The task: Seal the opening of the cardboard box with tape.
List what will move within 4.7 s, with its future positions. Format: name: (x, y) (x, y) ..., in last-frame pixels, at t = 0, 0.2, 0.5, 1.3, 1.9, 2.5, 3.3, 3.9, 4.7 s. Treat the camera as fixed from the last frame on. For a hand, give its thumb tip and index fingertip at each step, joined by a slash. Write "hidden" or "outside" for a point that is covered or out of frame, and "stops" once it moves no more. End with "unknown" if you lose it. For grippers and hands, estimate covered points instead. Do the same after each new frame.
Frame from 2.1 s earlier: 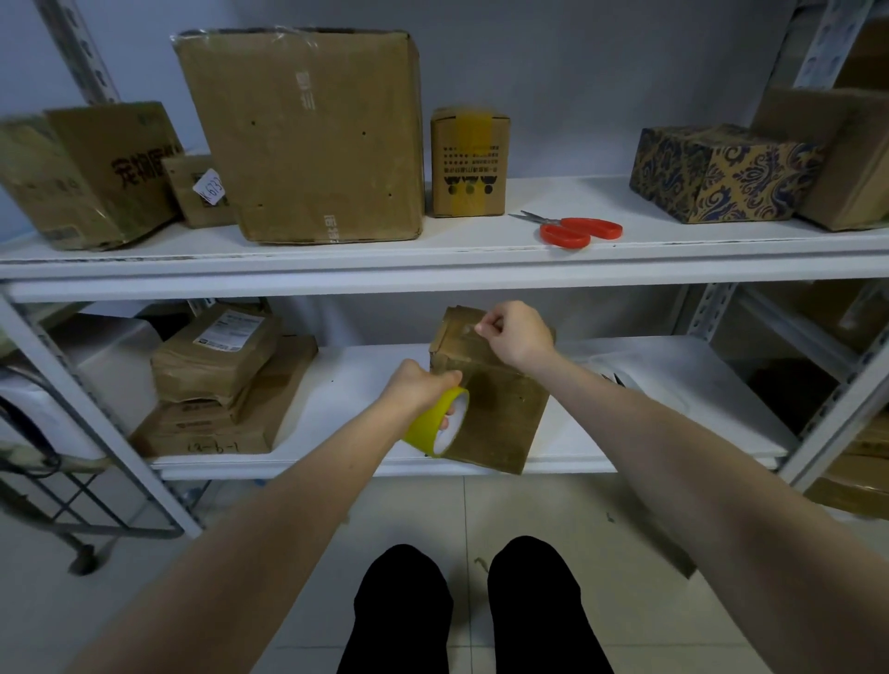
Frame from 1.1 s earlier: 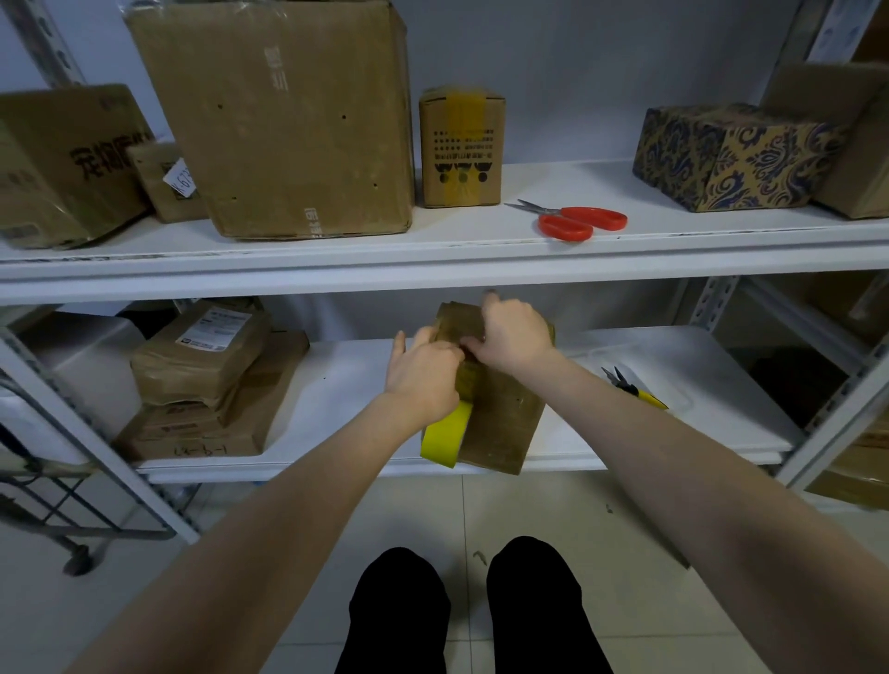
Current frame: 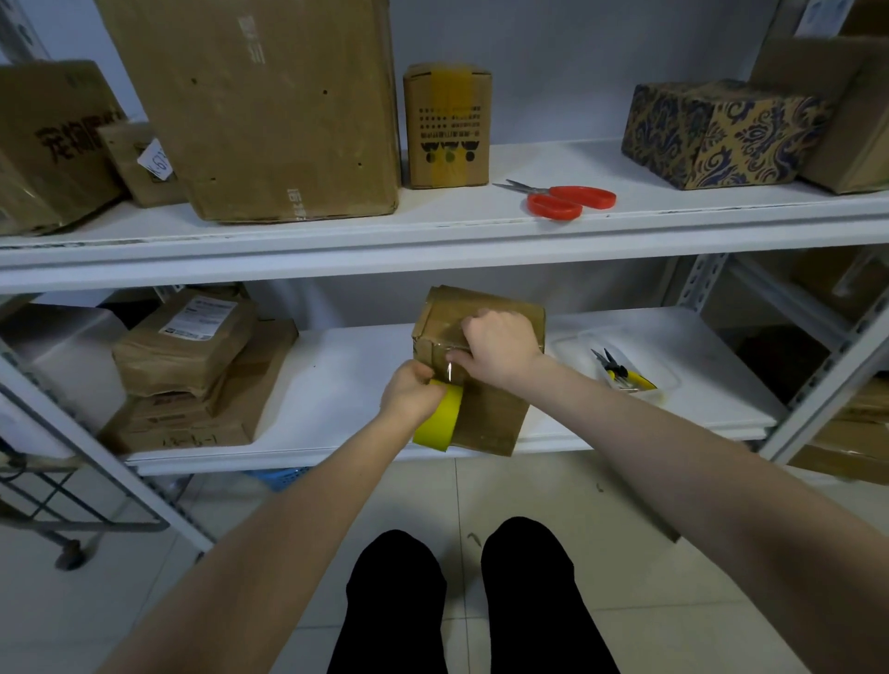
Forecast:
yellow tape roll: (439, 416) (436, 418) (443, 413) (442, 415) (436, 417) (430, 421) (425, 420) (405, 418) (410, 396)
red-handled scissors: (560, 199) (560, 199) (560, 199) (542, 204) (542, 327) (512, 402) (501, 404) (515, 401) (542, 200)
left hand: (442, 385)/(438, 378) (446, 382)/(450, 381) (451, 375)/(443, 374) (448, 368)/(437, 372) (443, 378)/(431, 374) (445, 381)/(433, 376) (442, 383)/(433, 380) (433, 377)/(424, 373) (434, 352)/(432, 355)
right hand: (446, 347)/(473, 332) (445, 345)/(473, 332) (441, 343)/(471, 336) (537, 199)/(570, 200) (521, 340)/(534, 343) (479, 391)/(516, 423) (466, 400)/(504, 417) (475, 400)/(523, 415) (534, 196)/(568, 193)

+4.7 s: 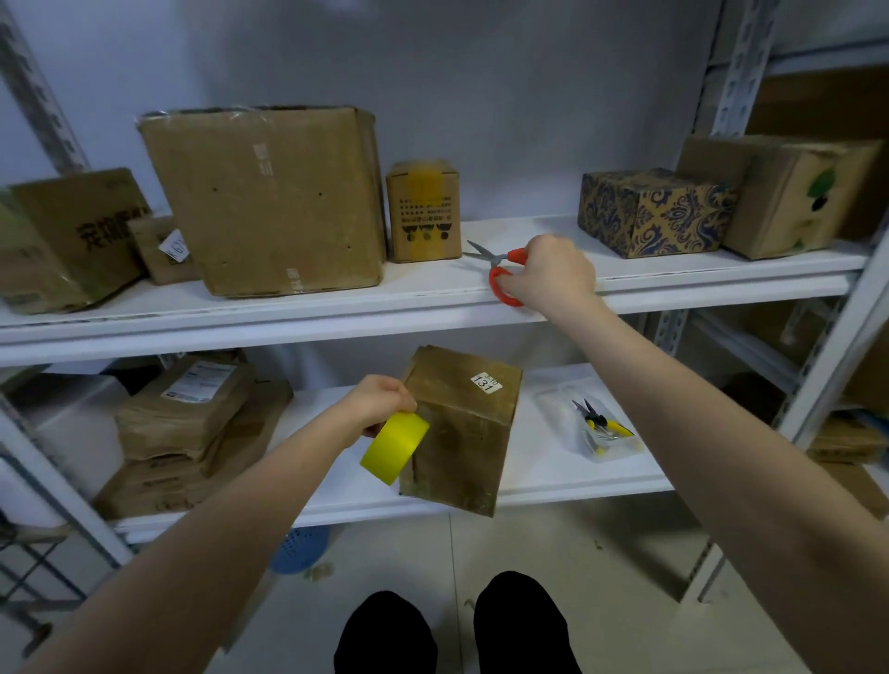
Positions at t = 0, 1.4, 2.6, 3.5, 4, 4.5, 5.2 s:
brown cardboard box with white labels: (461, 428) (454, 435) (406, 463) (456, 426) (456, 426) (456, 426) (453, 411)
yellow tape roll: (394, 446) (376, 444) (376, 443) (427, 429) (451, 415) (423, 429) (423, 438)
left hand: (416, 404)/(414, 408) (378, 403)/(380, 406) (393, 405)/(391, 406) (429, 388)/(440, 393) (458, 419)/(455, 428) (438, 389)/(434, 393) (442, 404)/(449, 377)
right hand: (497, 267)/(527, 263) (441, 391)/(447, 381) (417, 429)/(445, 387) (437, 386)/(448, 398) (471, 374)/(479, 382) (447, 344)/(461, 362) (451, 362)/(467, 359)

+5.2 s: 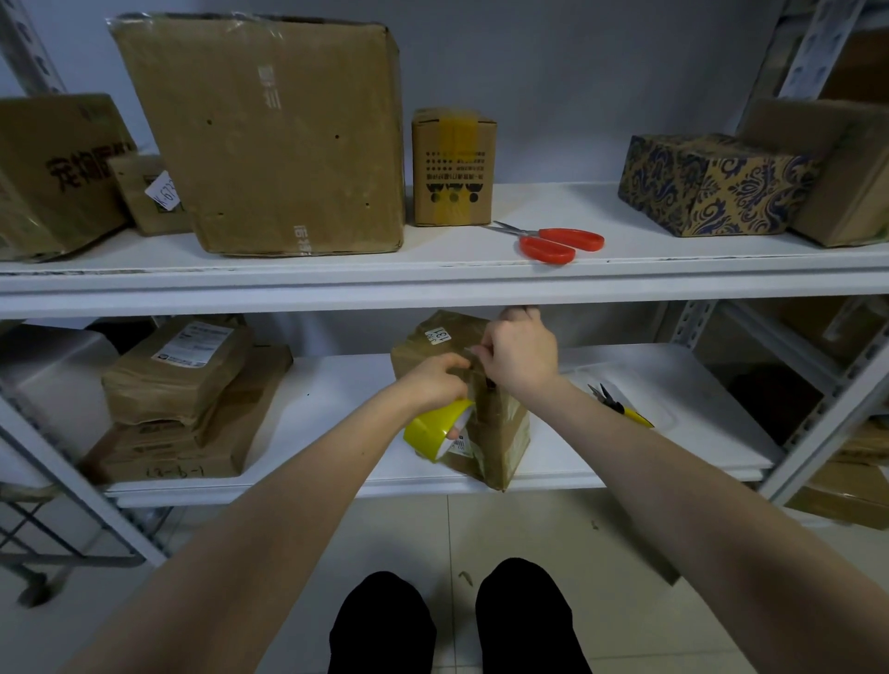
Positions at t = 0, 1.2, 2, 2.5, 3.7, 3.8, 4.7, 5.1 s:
brown cardboard box with white labels: (475, 399) (468, 400) (463, 388) (462, 390) (494, 407) stops
yellow tape roll: (439, 425) (446, 440) (456, 433) (459, 445) (458, 444) (458, 444) (459, 450) (457, 453)
red-handled scissors: (551, 242) (551, 242) (551, 242) (551, 242) (545, 241) (551, 239) (539, 438) (520, 427)
left hand: (462, 390)/(470, 360) (454, 402)/(443, 392) (474, 393)/(464, 394) (473, 405)/(469, 408) (474, 405)/(464, 400) (474, 407)/(462, 399) (472, 409)/(463, 402) (468, 415)/(469, 413)
right hand: (473, 344)/(489, 341) (458, 369)/(468, 353) (460, 376)/(472, 347) (464, 391)/(471, 351) (547, 252)/(580, 251) (558, 261)/(579, 253) (513, 427)/(559, 457) (493, 418)/(540, 444)

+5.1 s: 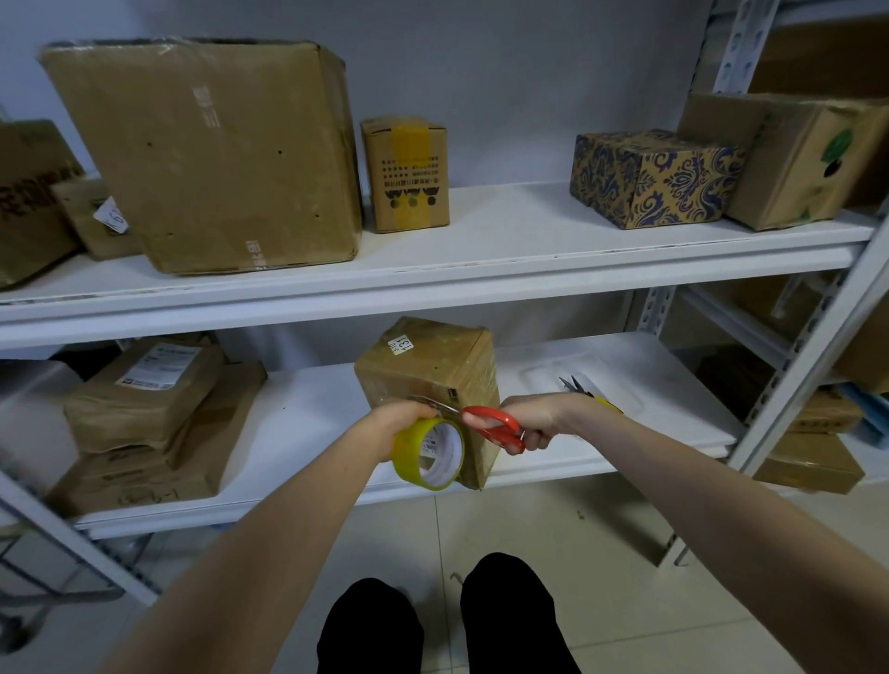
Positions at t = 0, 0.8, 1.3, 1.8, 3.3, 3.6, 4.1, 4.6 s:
yellow tape roll: (429, 453) (401, 425) (386, 438) (393, 442) (402, 384) (391, 342) (381, 272) (354, 309)
red-handled scissors: (485, 422) (495, 417) (531, 413) (507, 241) (517, 245) stops
left hand: (437, 415)/(439, 414) (402, 378)/(413, 383) (399, 389)/(409, 395) (403, 394)/(414, 400) (394, 334)/(402, 342) (378, 287)/(386, 287) (372, 257)/(347, 292) (348, 272)/(305, 298)
right hand: (457, 416)/(504, 437) (462, 413)/(515, 429) (510, 419)/(549, 427) (494, 242)/(538, 234) (405, 335)/(414, 351) (402, 279)/(411, 290) (406, 218)/(418, 240) (417, 237)/(428, 240)

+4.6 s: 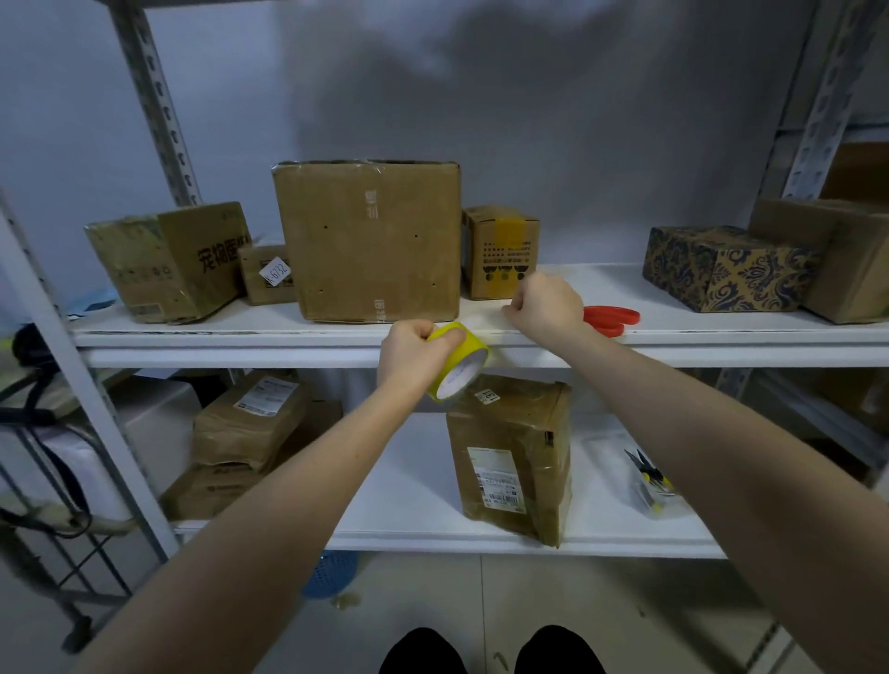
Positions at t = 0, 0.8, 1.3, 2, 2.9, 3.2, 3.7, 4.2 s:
brown cardboard box with white labels: (511, 456) (511, 456) (511, 456) (528, 447) (559, 451) (573, 483) (565, 468) (540, 464)
yellow tape roll: (457, 361) (465, 376) stops
left hand: (459, 331)/(427, 349) (464, 353)/(446, 358) (561, 437)/(573, 435) (514, 454)/(524, 417) (548, 422)/(508, 410) (533, 413)/(528, 418) (539, 429)/(514, 421) (527, 439)/(517, 440)
right hand: (510, 306)/(519, 309) (519, 328)/(511, 326) (580, 424)/(586, 412) (562, 483)/(567, 441) (598, 415)/(587, 420) (614, 424)/(591, 421) (582, 408)/(598, 416) (566, 428)/(565, 416)

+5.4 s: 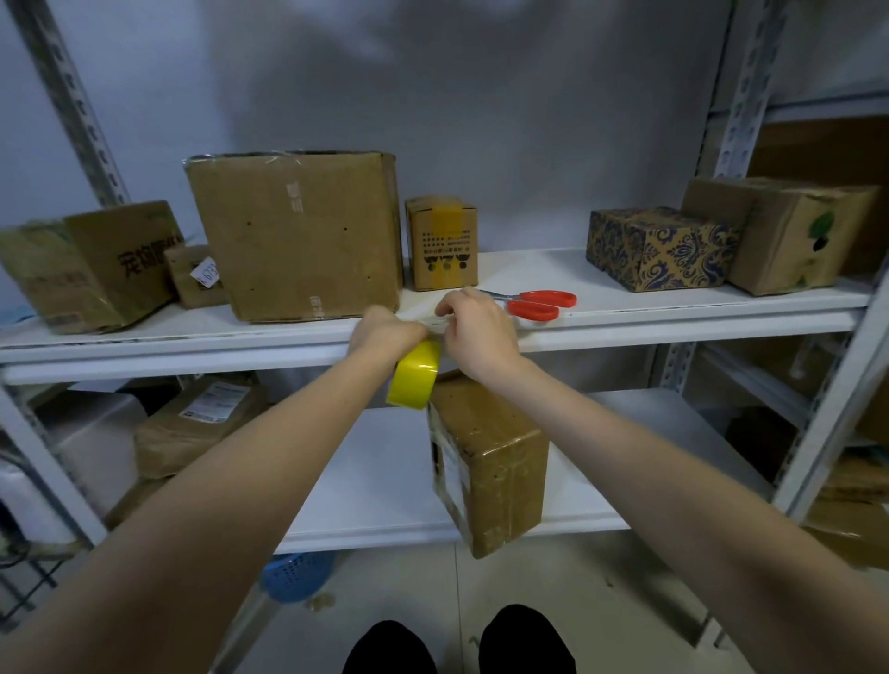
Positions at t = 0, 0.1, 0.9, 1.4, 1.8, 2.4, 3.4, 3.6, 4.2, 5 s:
brown cardboard box with white labels: (486, 461) (486, 461) (486, 461) (486, 461) (486, 461) (486, 461) (486, 461) (484, 455) (488, 445) (482, 440)
yellow tape roll: (414, 374) (409, 375) (418, 353) (413, 351) (400, 420) (408, 471) (412, 479) (413, 478) (462, 487) (460, 508)
left hand: (431, 329)/(403, 330) (435, 325)/(408, 327) (425, 308)/(423, 314) (426, 290)/(433, 304) (429, 371)/(429, 383) (444, 420)/(431, 439) (457, 430)/(428, 448) (457, 429)/(431, 449) (477, 449)/(470, 453) (476, 471)/(465, 473)
right hand: (458, 318)/(441, 305) (458, 323)/(439, 303) (472, 332)/(449, 307) (487, 326)/(464, 304) (492, 349)/(475, 369) (484, 407)/(494, 418) (491, 423)/(501, 428) (483, 418)/(477, 411) (477, 418)/(479, 405) (474, 435)/(479, 400)

